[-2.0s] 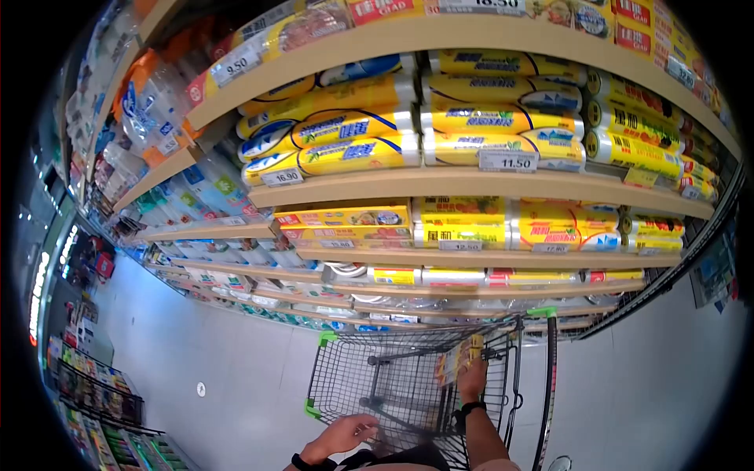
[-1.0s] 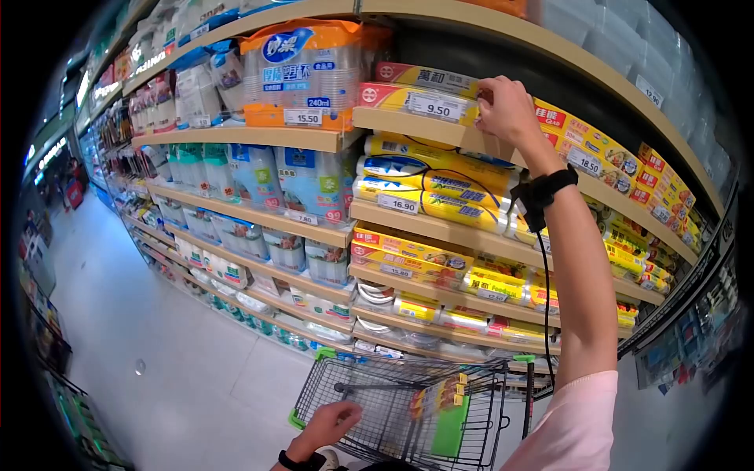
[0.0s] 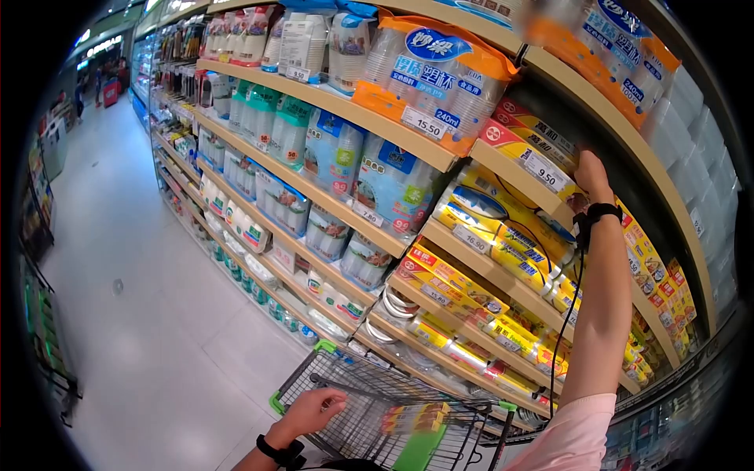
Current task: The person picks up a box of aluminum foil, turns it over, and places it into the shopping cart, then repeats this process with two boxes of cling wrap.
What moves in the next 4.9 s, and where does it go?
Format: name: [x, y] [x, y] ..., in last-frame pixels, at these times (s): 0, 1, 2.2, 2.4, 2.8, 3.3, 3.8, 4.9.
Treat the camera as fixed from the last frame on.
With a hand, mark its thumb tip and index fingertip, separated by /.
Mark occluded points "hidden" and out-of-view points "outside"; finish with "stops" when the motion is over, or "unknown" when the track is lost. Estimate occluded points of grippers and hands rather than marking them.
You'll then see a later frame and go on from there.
yellow aluminum foil box: [540, 131] [495, 282] [419, 435] [436, 430] [457, 429] [463, 437] [473, 435] [446, 463]
left hand: [345, 406]/[344, 399] [300, 410]/[304, 399] outside/[406, 435] [391, 442]/[389, 405] [396, 409]/[408, 392] [411, 414]/[421, 425] [421, 430]/[427, 448] [394, 446]/[392, 440]
right hand: [577, 165]/[578, 146] [524, 341]/[545, 317] [454, 450]/[476, 429] [483, 458]/[505, 439] outside/[530, 451] outside/[539, 460] [523, 463]/[546, 443] [474, 465]/[480, 462]

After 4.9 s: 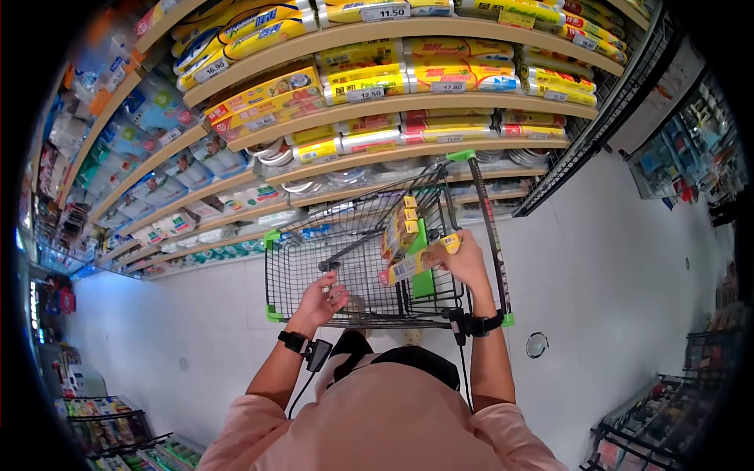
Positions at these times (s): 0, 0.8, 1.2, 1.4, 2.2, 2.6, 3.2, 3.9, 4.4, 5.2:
yellow aluminum foil box: [419, 261] [406, 251] [404, 249] [452, 247] stops
left hand: [333, 279]/[335, 273] [267, 275]/[271, 273] [277, 268]/[281, 266] [291, 268]/[294, 267] [318, 297]/[320, 295] [319, 306]/[322, 304] [287, 289]/[291, 291] [224, 256]/[226, 257] [220, 255]/[220, 254] [216, 251]/[219, 251]
right hand: [435, 248]/[450, 240] [404, 247]/[416, 240] [406, 247]/[414, 236] [425, 240]/[424, 227] [481, 266]/[479, 243] [511, 264]/[511, 243] [504, 241]/[508, 236] outside outside outside

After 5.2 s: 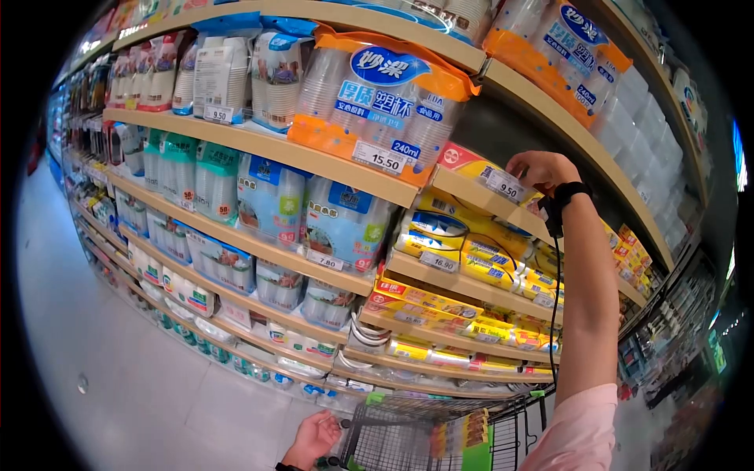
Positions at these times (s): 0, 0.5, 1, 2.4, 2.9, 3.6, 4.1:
yellow aluminum foil box: [495, 175] [497, 161] [528, 144] [505, 419] [507, 425] [477, 430] [474, 464]
left hand: [326, 413]/[326, 414] [323, 412]/[323, 413] [350, 413]/[352, 411] [496, 424]/[490, 413] [535, 440]/[530, 418] [466, 441]/[462, 420] [449, 469]/[446, 461]
right hand: [528, 189]/[511, 175] [528, 183]/[520, 166] [555, 183]/[559, 153] [552, 424]/[546, 418] [541, 423]/[528, 426] [530, 432]/[524, 429] [495, 460]/[499, 457]

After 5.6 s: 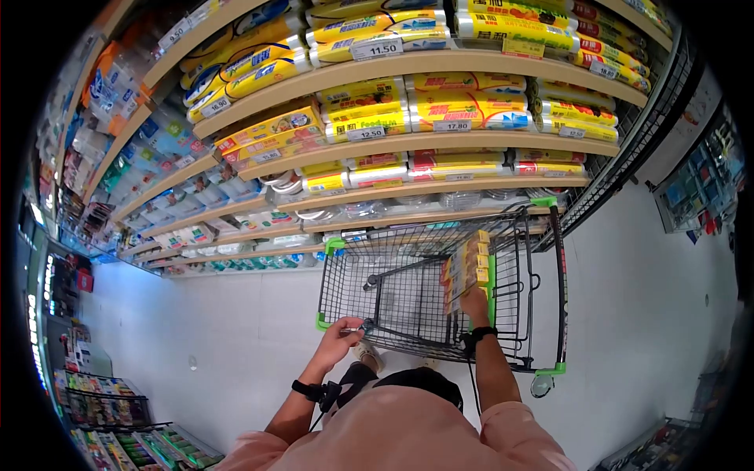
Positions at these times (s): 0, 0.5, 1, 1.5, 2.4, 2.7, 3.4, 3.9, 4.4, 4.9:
yellow aluminum foil box: [191, 24] [191, 24] [191, 24] [191, 24] [160, 25] [124, 32] [204, 231] [265, 266] [349, 284] [412, 313]
left hand: [361, 333]/[362, 323] [321, 311]/[324, 300] [250, 287]/[255, 280] [233, 282]/[236, 277] [227, 280]/[231, 276] [224, 281]/[227, 276] [174, 266]/[174, 240] [212, 271]/[219, 259] [273, 284]/[287, 280] [340, 310]/[349, 307]
right hand: [464, 293]/[469, 290] [428, 296]/[429, 296] [308, 187]/[316, 186] [177, 14]/[185, 1] [178, 18]/[177, 2] [144, 23]/[135, 10] [202, 237]/[185, 221] [287, 280]/[291, 243] [400, 296]/[411, 270] [470, 309]/[472, 305]

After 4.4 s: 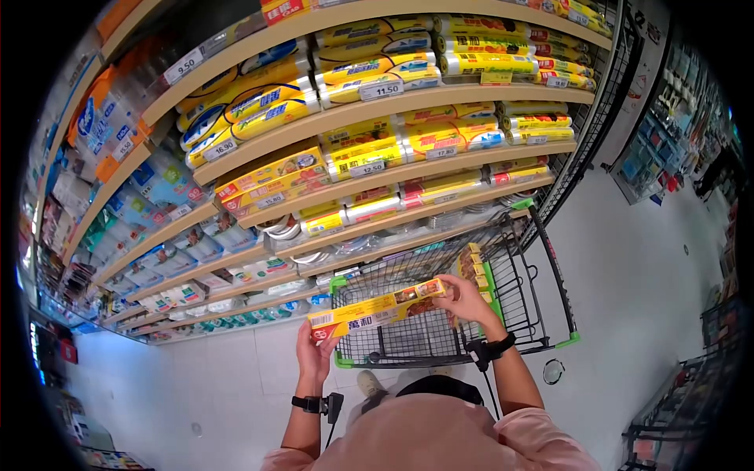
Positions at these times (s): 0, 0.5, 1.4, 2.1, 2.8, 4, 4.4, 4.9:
yellow aluminum foil box: [377, 310] [437, 324] [471, 318] [472, 312] [468, 320] stops
yellow aluminum foil box: [206, 51] [206, 51] [206, 51] [206, 51] [206, 51] [200, 56] [194, 45] [181, 30]
left hand: [305, 323]/[316, 318] [376, 335]/[381, 331] [378, 350]/[378, 344] [376, 349]/[377, 345] [324, 335]/[324, 333] [231, 320]/[231, 318] [231, 320]/[231, 317] [236, 314]/[238, 310]
right hand: [435, 305]/[436, 282] [492, 303]/[491, 301] [479, 319]/[486, 314] [489, 300]/[490, 297] [371, 140]/[375, 139] [215, 45]/[222, 27] [215, 32]/[214, 17] [194, 20]/[179, 14]

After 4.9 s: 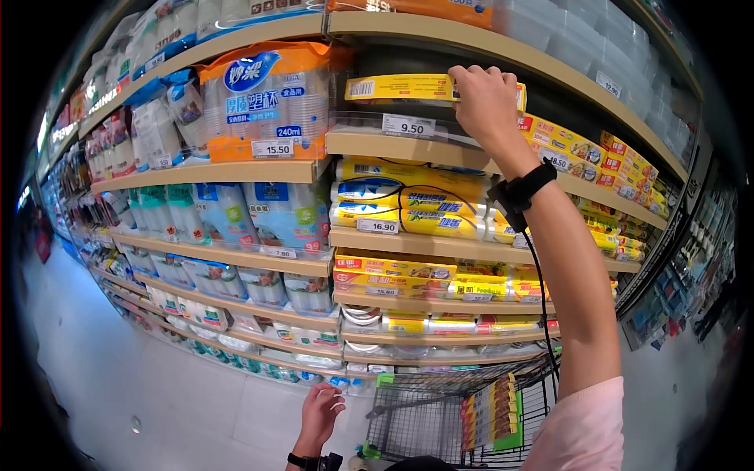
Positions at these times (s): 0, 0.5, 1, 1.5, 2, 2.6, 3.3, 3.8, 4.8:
yellow aluminum foil box: [434, 89] [468, 294] [483, 363] [506, 374] [524, 377] [533, 380] [525, 385] [519, 392] [530, 409]
left hand: [330, 391]/[329, 387] [388, 370]/[388, 350] [441, 379]/[422, 350] [475, 390]/[470, 375] [499, 402]/[484, 374] [509, 408]/[493, 371] [483, 393]/[479, 379] [465, 394]/[463, 385] [511, 426]/[515, 403]
right hand: [464, 98]/[456, 77] [516, 311]/[520, 285] [530, 374]/[549, 343] [558, 365]/[558, 356] [576, 366]/[570, 356] [583, 369]/[579, 357] [578, 381]/[573, 365] [574, 395]/[572, 374] [563, 413]/[572, 389]

